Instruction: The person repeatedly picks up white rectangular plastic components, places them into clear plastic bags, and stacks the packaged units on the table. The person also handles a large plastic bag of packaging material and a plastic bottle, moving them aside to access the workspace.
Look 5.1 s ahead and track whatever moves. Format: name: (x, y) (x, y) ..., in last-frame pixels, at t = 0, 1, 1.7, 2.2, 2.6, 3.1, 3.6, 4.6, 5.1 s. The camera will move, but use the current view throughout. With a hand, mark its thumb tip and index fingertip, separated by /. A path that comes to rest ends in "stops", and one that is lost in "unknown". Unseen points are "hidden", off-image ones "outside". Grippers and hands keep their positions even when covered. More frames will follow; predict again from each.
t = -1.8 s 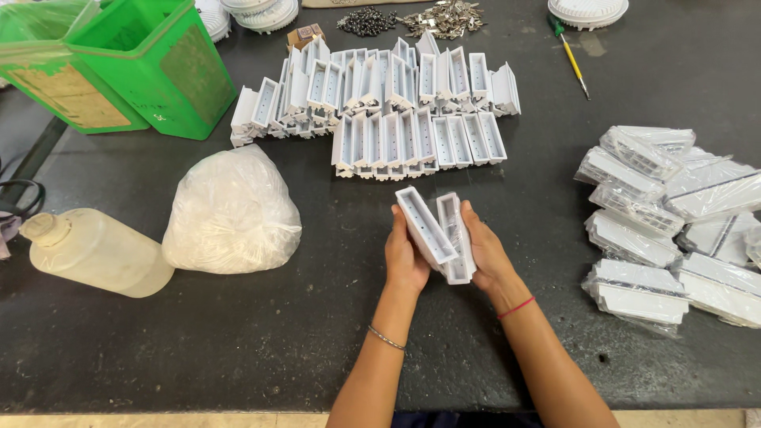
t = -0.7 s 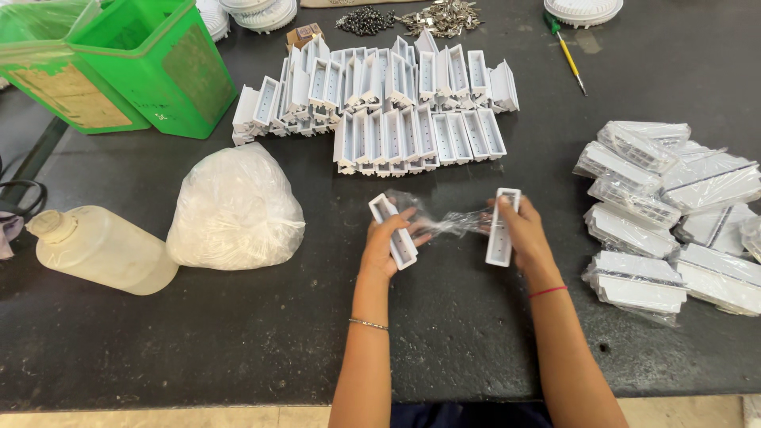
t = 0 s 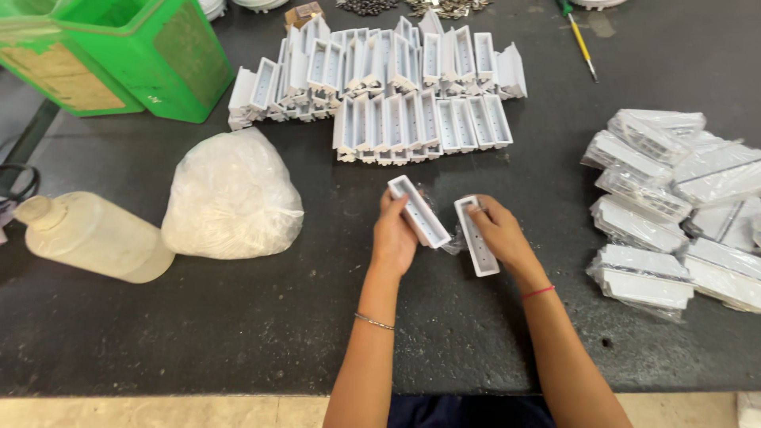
white rectangular plastic housing: (419, 212) (415, 200) (439, 190) (444, 187) (429, 192) (423, 205) (428, 216) (447, 113) (441, 117)
left hand: (401, 195)/(402, 181) (400, 199)/(386, 189) (408, 192)/(408, 179) (409, 191)/(406, 185) (398, 195)/(395, 182) (394, 198)/(386, 186) (405, 197)/(402, 181) (367, 179)/(373, 174) (366, 183)/(371, 178)
right hand: (469, 208)/(464, 202) (455, 209)/(452, 198) (486, 195)/(474, 191) (485, 195)/(472, 193) (481, 193)/(464, 198) (470, 199)/(452, 203) (453, 223)/(440, 231) (439, 123)/(440, 124) (430, 126)/(432, 129)

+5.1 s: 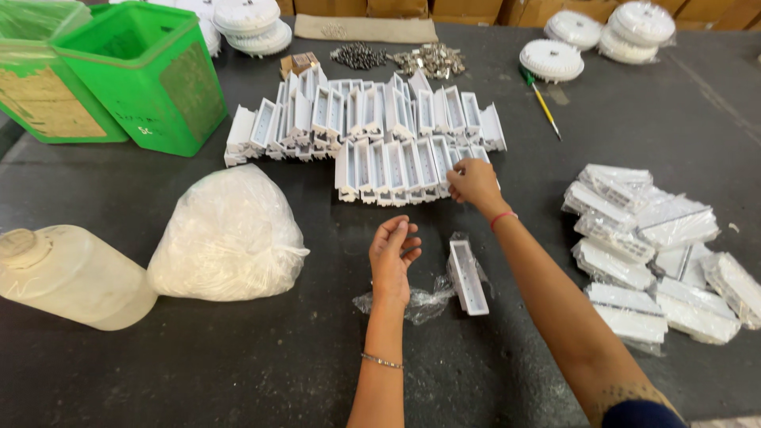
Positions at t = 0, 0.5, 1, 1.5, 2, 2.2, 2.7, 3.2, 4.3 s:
white rectangular plastic housing: (442, 164) (460, 170) stops
white rectangular plastic housing: (468, 277) (468, 277) (468, 277) (467, 271) (460, 260) (456, 258) (467, 263) (508, 212) (484, 163)
clear plastic wrapper: (421, 303) (421, 303) (421, 303) (421, 303) (451, 303) (448, 302) (447, 302) (422, 264) (412, 289)
left hand: (402, 225)/(405, 220) (406, 231)/(408, 226) (431, 237)/(432, 233) (469, 248)/(466, 243) (487, 261)/(476, 248) (483, 259)/(470, 245) (460, 245)/(471, 248) (414, 236)/(419, 240) (368, 226)/(377, 246)
right hand: (451, 173)/(451, 176) (474, 193)/(472, 188) (505, 254)/(501, 253) (499, 252)/(491, 249) (527, 239)/(527, 226) (521, 246)/(518, 235) (521, 247)/(522, 240) (539, 232)/(542, 231) (499, 174)/(501, 177)

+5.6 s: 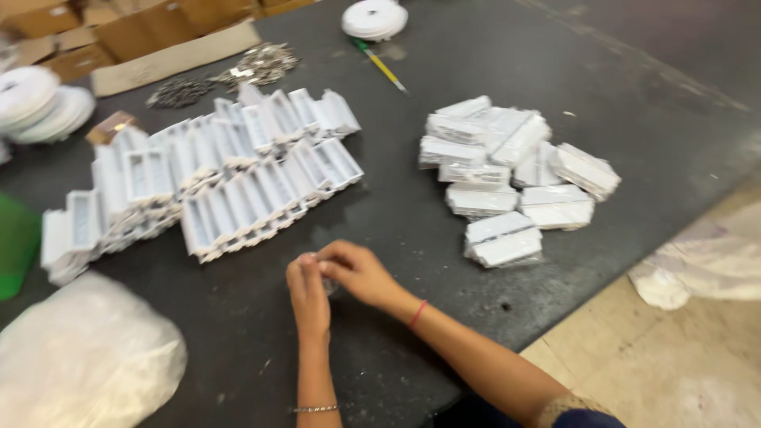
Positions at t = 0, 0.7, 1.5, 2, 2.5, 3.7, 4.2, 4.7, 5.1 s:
clear plastic wrapper: (328, 283) (293, 279) (306, 296) (316, 295) (294, 276) (317, 268) (329, 275) stops
white rectangular plastic housing: (458, 132) (458, 132) (452, 143) (385, 153) (320, 277) (343, 273) (352, 285) stops
white rectangular plastic housing: (461, 124) (461, 124) (456, 132) (400, 139) (337, 259) (364, 258) (372, 273) stops
clear plastic wrapper: (459, 127) (459, 127) (454, 138) (393, 146) (329, 271) (354, 267) (362, 280) stops
left hand: (304, 260)/(312, 260) (288, 267)/(290, 267) (294, 277)/(286, 288) (305, 263)/(305, 257) (310, 254)/(315, 248) (332, 250)/(333, 243) (346, 252)/(343, 252) (332, 254)/(344, 263) (332, 252)/(343, 260)
right hand: (323, 270)/(319, 263) (426, 141)/(437, 120) (438, 143)/(462, 124) (420, 128)/(410, 135) (358, 242)/(342, 253) (357, 235)/(347, 239) (353, 243)/(351, 243) (358, 234)/(354, 248) (359, 233)/(355, 246)

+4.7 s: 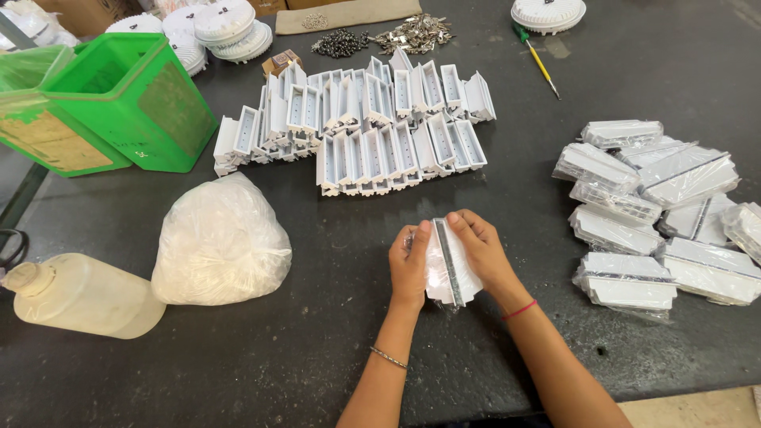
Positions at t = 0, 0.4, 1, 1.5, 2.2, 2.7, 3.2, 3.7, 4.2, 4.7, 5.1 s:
clear plastic wrapper: (409, 241) (410, 241) hidden hidden hidden hidden hidden (423, 287) (401, 301) (402, 299) (454, 306)
white rectangular plastic housing: (438, 264) (438, 264) (422, 235) (433, 237) (457, 259) (451, 262) (425, 247) (414, 253) (398, 250) (391, 237) (410, 227)
white rectangular plastic housing: (461, 257) (461, 256) (432, 228) (446, 230) (464, 250) (457, 253) (435, 233) (422, 239) (400, 229) (387, 215) (399, 209)
clear plastic wrapper: (448, 262) (448, 261) (429, 237) (442, 239) (460, 255) (451, 258) (443, 241) (430, 238) (443, 243) (494, 234) (434, 255)
left hand: (424, 226)/(431, 240) (426, 225)/(432, 236) (443, 239)/(428, 218) (455, 244)/(444, 221) (471, 283)/(467, 232) (456, 272)/(454, 244) (437, 243)/(417, 224) (415, 233)/(404, 224) (374, 223)/(365, 233) (351, 221)/(363, 230) (371, 228)/(396, 227)
right hand: (455, 217)/(445, 229) (456, 217)/(446, 228) (450, 230)/(446, 216) (465, 224)/(467, 221) (470, 222)/(467, 223) (461, 233)/(461, 233) (460, 232)/(461, 230) (442, 238)/(444, 230) (464, 235)/(469, 230) (500, 215)/(509, 212) (452, 244)/(450, 235)

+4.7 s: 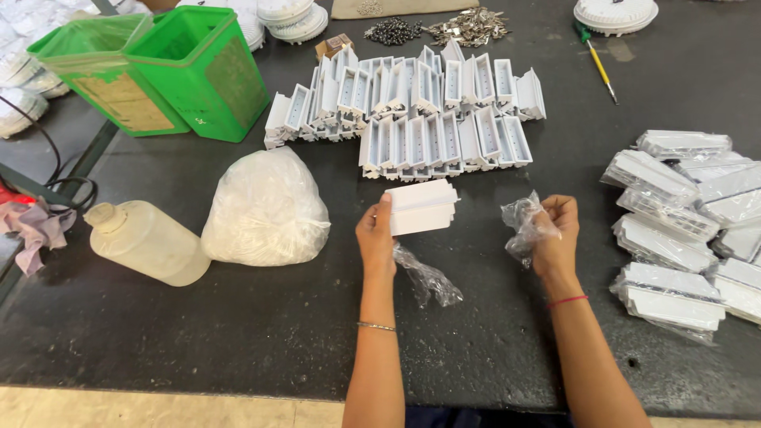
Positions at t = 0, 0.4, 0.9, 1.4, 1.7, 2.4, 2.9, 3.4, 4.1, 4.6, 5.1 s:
clear plastic wrapper: (426, 278) (476, 294) (444, 300) (422, 304) (421, 306) (432, 314) (436, 316) (443, 319) (448, 321) (446, 321) (445, 313)
white rectangular plastic housing: (422, 218) (441, 211) (426, 205) (462, 249) (453, 251) (473, 222) (467, 219) (451, 212) (440, 214) (437, 215) (455, 211)
white rectangular plastic housing: (421, 195) (433, 193) (416, 188) (473, 230) (466, 233) (496, 210) (490, 212) (501, 211) (505, 213) (502, 215) (498, 215)
clear plastic wrapper: (526, 227) (463, 239) (430, 246) (433, 255) (435, 261) (440, 275) (444, 277) (451, 280) (456, 275) (453, 275) (445, 272)
left hand: (385, 197)/(396, 208) (403, 207)/(427, 210) (385, 205)/(413, 205) (447, 209)/(442, 217) (424, 202)/(434, 214) (454, 215)/(454, 216) (463, 219)/(462, 222) (434, 211)/(458, 215) (444, 223)/(463, 214) (441, 221)/(459, 215) (435, 211)/(451, 218)
right hand: (534, 209)/(544, 206) (482, 231)/(481, 222) (433, 256)/(426, 242) (462, 251)/(475, 205) (452, 255)/(459, 228) (479, 221)/(487, 206) (503, 209)/(483, 207) (514, 207)/(486, 203) (513, 207)/(482, 206) (525, 199)/(480, 208) (520, 201)/(478, 208)

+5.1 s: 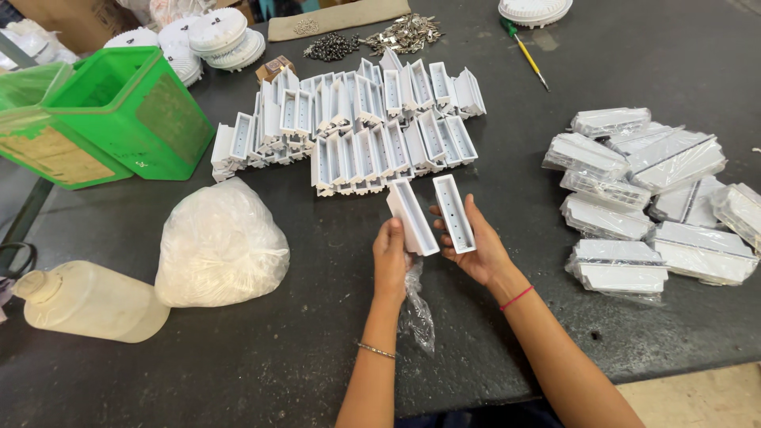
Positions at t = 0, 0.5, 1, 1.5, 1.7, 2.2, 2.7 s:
right hand: (471, 198)/(434, 210) (455, 208)/(442, 205) stops

